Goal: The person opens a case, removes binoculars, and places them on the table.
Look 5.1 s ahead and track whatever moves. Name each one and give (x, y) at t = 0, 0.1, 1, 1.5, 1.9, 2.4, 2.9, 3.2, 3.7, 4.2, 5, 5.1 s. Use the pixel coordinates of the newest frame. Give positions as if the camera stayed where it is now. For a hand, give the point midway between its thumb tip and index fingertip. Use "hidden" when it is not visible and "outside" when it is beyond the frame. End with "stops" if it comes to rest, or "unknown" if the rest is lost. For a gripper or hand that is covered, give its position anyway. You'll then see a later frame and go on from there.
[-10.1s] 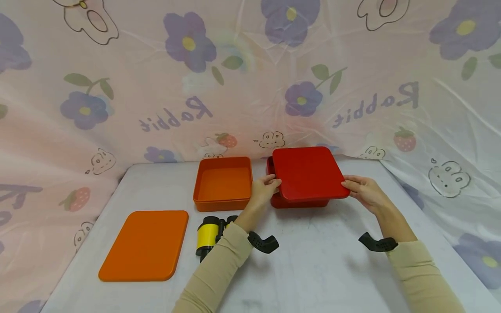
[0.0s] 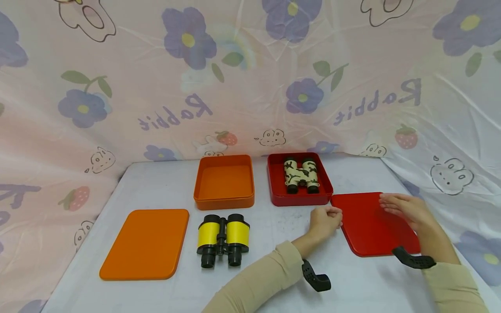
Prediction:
left hand: (346, 215) (345, 212) (327, 191) (314, 180) (307, 177) (298, 176) (293, 175) (292, 172) (291, 171) (291, 171) (294, 172) (295, 174)

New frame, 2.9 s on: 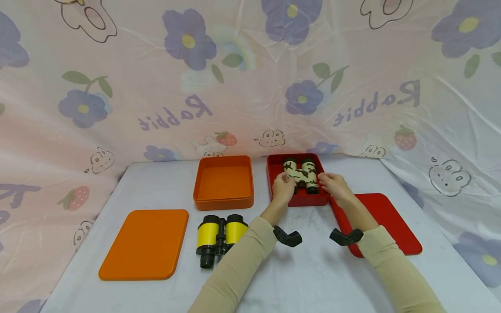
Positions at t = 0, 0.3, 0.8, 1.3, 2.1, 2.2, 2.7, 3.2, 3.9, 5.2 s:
right hand: (323, 175) (320, 173) (317, 171) (316, 171) (314, 172) (314, 172) (312, 173) (311, 173) (313, 169) (319, 164)

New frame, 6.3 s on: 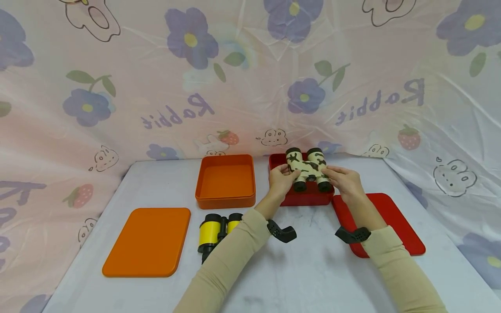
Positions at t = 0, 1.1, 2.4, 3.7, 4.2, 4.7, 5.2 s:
camouflage binoculars: (308, 169) (312, 175) (316, 185) (316, 200) (316, 204) (316, 208) (315, 212)
left hand: (298, 168) (301, 174) (302, 186) (302, 201) (301, 205) (301, 210) (301, 213)
right hand: (327, 168) (333, 174) (337, 186) (336, 198) (335, 202) (335, 205) (334, 210)

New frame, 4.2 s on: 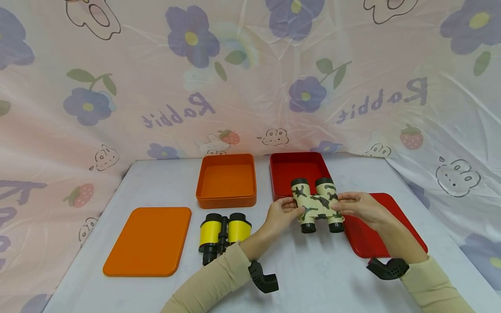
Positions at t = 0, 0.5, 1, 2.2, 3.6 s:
camouflage binoculars: (317, 204) (317, 208) (316, 212) (316, 228) hidden
left hand: (303, 205) (302, 209) (302, 213) (301, 229) unknown
right hand: (337, 202) (337, 205) (336, 210) (334, 227) unknown

